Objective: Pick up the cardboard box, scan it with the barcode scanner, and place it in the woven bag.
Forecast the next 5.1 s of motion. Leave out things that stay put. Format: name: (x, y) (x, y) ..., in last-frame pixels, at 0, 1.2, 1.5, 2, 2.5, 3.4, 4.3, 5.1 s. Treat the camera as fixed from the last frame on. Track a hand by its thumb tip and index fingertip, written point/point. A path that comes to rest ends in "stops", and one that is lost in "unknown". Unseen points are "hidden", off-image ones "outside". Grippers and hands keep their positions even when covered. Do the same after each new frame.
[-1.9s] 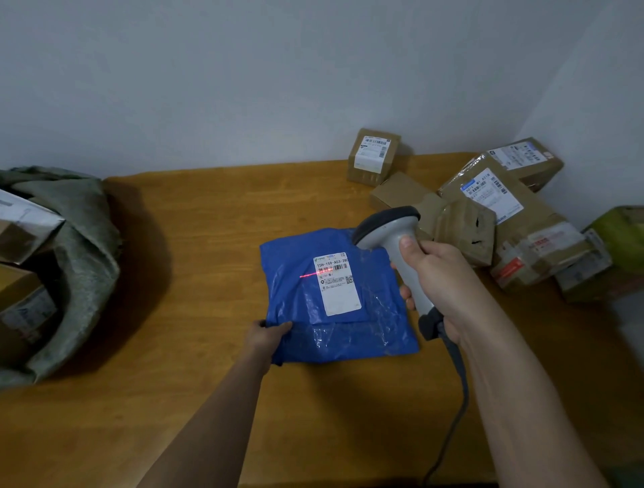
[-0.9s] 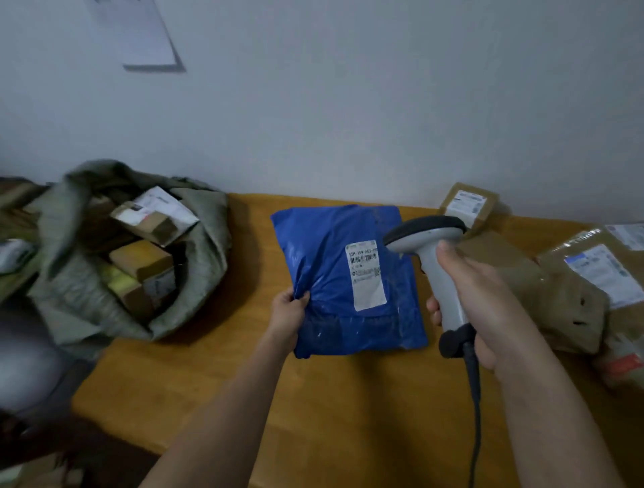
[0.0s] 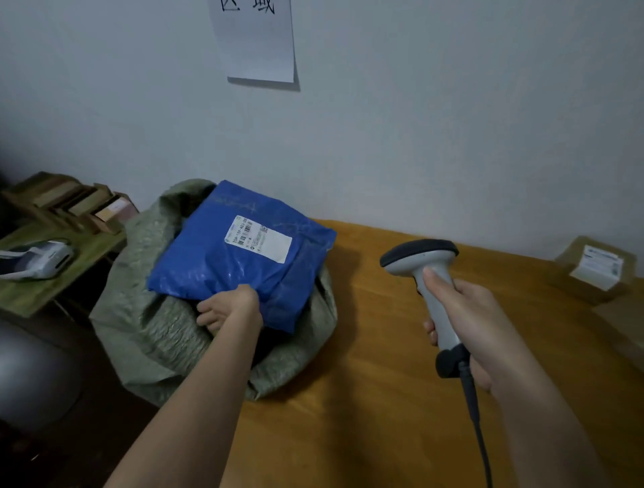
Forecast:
blue express bag: (245, 252) hidden hidden (293, 283) stops
barcode scanner: (431, 285) outside outside outside outside (567, 432) (537, 355) (467, 313)
small cardboard box with 060 label: hidden outside outside outside (537, 420) (532, 425) (472, 348) (387, 345)
left hand: (241, 290)/(211, 306) outside outside (576, 407)/(553, 348) (463, 436)/(449, 387) (478, 404)/(454, 413) (408, 342)/(368, 325) (352, 348)/(320, 335)
right hand: (423, 265)/(413, 286) outside outside outside (630, 370)/(617, 385) (546, 432)/(547, 426) (541, 339)/(518, 345) (474, 298)/(449, 312)

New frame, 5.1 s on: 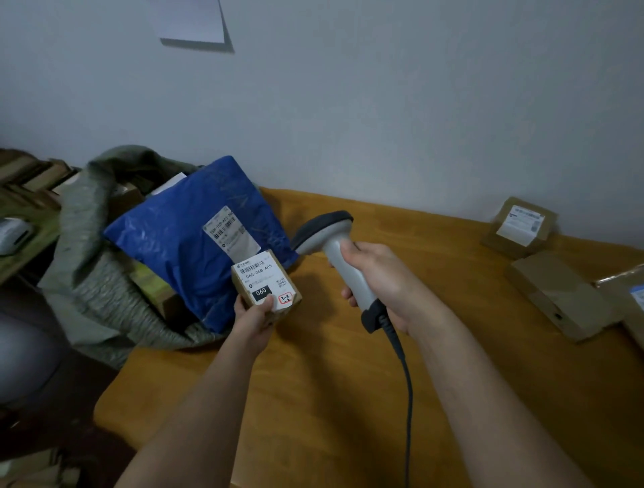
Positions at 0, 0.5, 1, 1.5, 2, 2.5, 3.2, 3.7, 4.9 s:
blue express bag: (201, 239) (201, 239) (201, 239) (201, 239) (201, 239) (208, 266) (178, 244) stops
barcode scanner: (339, 254) (345, 240) (360, 239) (335, 234) (283, 276) (266, 251) (208, 218) (248, 288) (169, 176)
green woven bag: (126, 267) (126, 267) (126, 267) (126, 267) (126, 267) (126, 267) (126, 267) (126, 267) (41, 236)
small cardboard box with 060 label: (266, 284) (271, 288) (273, 285) (273, 277) (224, 256) (200, 226) (135, 181) (127, 175) (71, 188)
left hand: (275, 301)/(250, 292) (280, 306)/(253, 295) (282, 303)/(253, 291) (281, 297)/(257, 279) (239, 260)/(237, 259) (175, 232)/(169, 241) (166, 199)/(163, 166) (164, 205)/(174, 197) (94, 191)/(95, 183)
right hand: (340, 238)/(329, 255) (344, 226)/(331, 245) (358, 224)/(346, 247) (332, 222)/(323, 240) (250, 274)/(263, 274) (228, 253)/(256, 252) (180, 216)/(202, 218) (226, 289)/(236, 290) (150, 175)/(166, 168)

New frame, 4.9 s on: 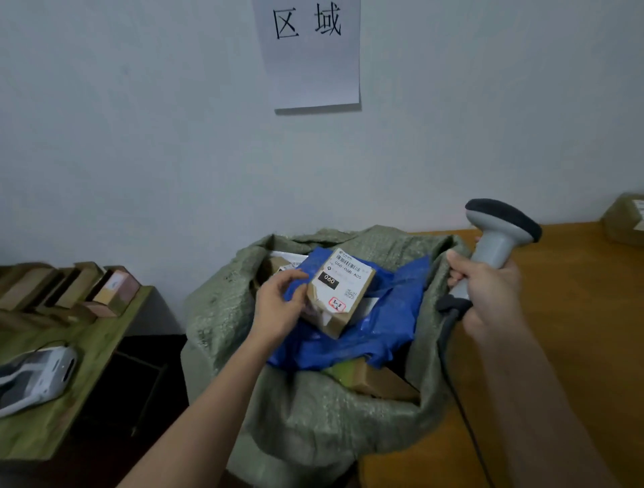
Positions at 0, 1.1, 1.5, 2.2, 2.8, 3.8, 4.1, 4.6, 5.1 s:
barcode scanner: (493, 247) (477, 144) (486, 187) (480, 197) (553, 178) (522, 299) (619, 350) outside outside
green woven bag: (317, 362) (278, 332) (302, 326) (330, 309) (309, 270) (344, 344) (525, 342) stops
small cardboard box with 060 label: (338, 290) (302, 250) stops
left hand: (301, 287)/(308, 277) (144, 244)/(159, 252) (208, 238)/(210, 234) (270, 238)/(260, 247) (205, 120)/(214, 136) (363, 392)/(330, 372) (436, 369)/(416, 352) outside outside
right hand: (447, 251)/(468, 239) (420, 162)/(446, 134) (440, 199)/(462, 179) (441, 210)/(458, 206) (496, 176)/(525, 175) (488, 304)/(500, 303) (582, 343)/(583, 347) outside outside

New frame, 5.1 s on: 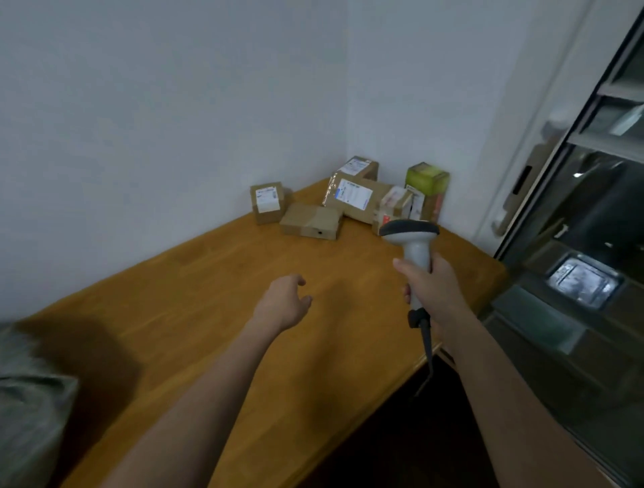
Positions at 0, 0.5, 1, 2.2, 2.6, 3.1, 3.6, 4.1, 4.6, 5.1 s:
barcode scanner: (416, 256) (435, 185) (438, 176) (315, 202) (251, 190) (253, 163) (229, 182) (101, 301) (132, 307) (220, 255)
green woven bag: (30, 408) (30, 408) (30, 408) (30, 408) (30, 408) (30, 408) (30, 408) (30, 408) outside outside
cardboard box with red-printed tape: (392, 208) (392, 208) (399, 200) (275, 235) (199, 276) (187, 279) (141, 315) outside outside (18, 418)
left hand: (311, 293)/(302, 278) (364, 225)/(351, 217) (407, 206)/(389, 187) (286, 236)/(272, 245) (215, 270)/(192, 285) (204, 272)/(184, 289) (160, 299)/(145, 329) outside outside (115, 279)/(114, 278)
right hand: (392, 256)/(401, 260) (418, 187)/(423, 186) (425, 179)/(427, 179) (293, 200)/(297, 208) (248, 175)/(243, 197) (245, 144)/(241, 171) (211, 178)/(213, 195) (73, 314)/(84, 311) (103, 318)/(117, 319) (200, 265)/(207, 263)

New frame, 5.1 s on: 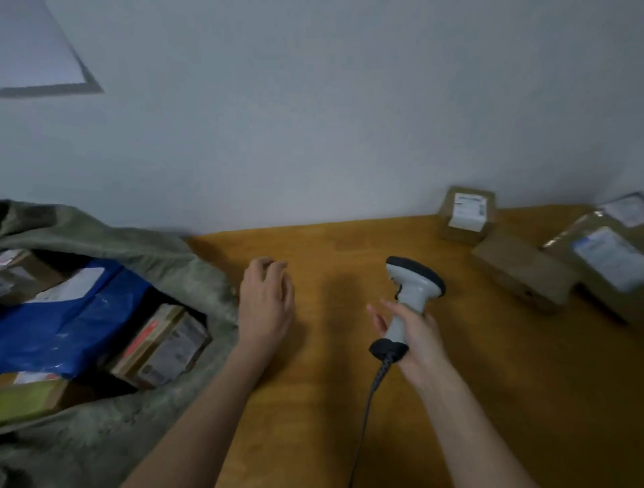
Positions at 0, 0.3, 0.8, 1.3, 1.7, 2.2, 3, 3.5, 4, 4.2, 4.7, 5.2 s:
barcode scanner: (411, 299) (605, 304) outside (588, 315) outside (593, 280) (605, 275) (610, 270) outside outside (569, 268) (369, 341)
flat cardboard box: (525, 268) (525, 268) (509, 283) (494, 319) (513, 298) (448, 297) (498, 308) (451, 294) (437, 287) (436, 283) (259, 299) (172, 338)
left hand: (284, 274)/(282, 268) (485, 302)/(491, 276) (572, 332)/(562, 277) (501, 338)/(483, 276) (510, 300)/(507, 320) (476, 333)/(458, 330) (528, 299)/(457, 274) (479, 315)/(462, 313) (469, 311)/(453, 310) (470, 308)/(452, 308) (299, 316)/(276, 343) (172, 365)/(136, 378)
right hand: (383, 303)/(387, 297) (576, 309)/(580, 302) (632, 313)/(631, 300) (573, 322)/(571, 313) (621, 272)/(611, 258) (576, 288)/(572, 284) (573, 280)/(571, 280) (615, 255)/(584, 269) outside outside (569, 244)/(542, 270) (360, 322)/(352, 350)

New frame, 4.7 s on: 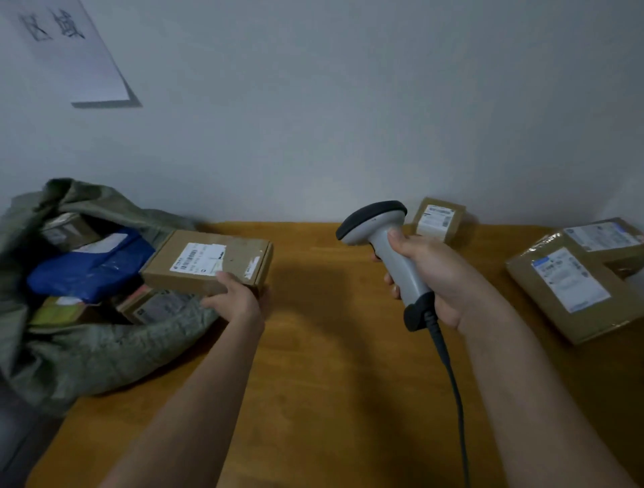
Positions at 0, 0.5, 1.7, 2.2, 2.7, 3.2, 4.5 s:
barcode scanner: (387, 249) (258, 295) (499, 227) (472, 237) (422, 222) (343, 226) (166, 231)
flat cardboard box: (208, 264) (152, 291) hidden hidden (164, 298) stops
square cardboard box with white label: (438, 220) (438, 220) (434, 224) (436, 234) (367, 241) (286, 250) (57, 242)
left hand: (223, 274)/(211, 296) (146, 307)/(123, 314) (424, 213)/(407, 223) (425, 234)/(417, 236) (354, 257)/(341, 254) (278, 270)/(264, 268) (63, 249)/(57, 275)
right hand: (383, 229)/(373, 250) (252, 278)/(249, 301) (499, 217)/(488, 224) (464, 229)/(460, 231) (426, 205)/(410, 222) (341, 200)/(328, 232) (142, 220)/(159, 238)

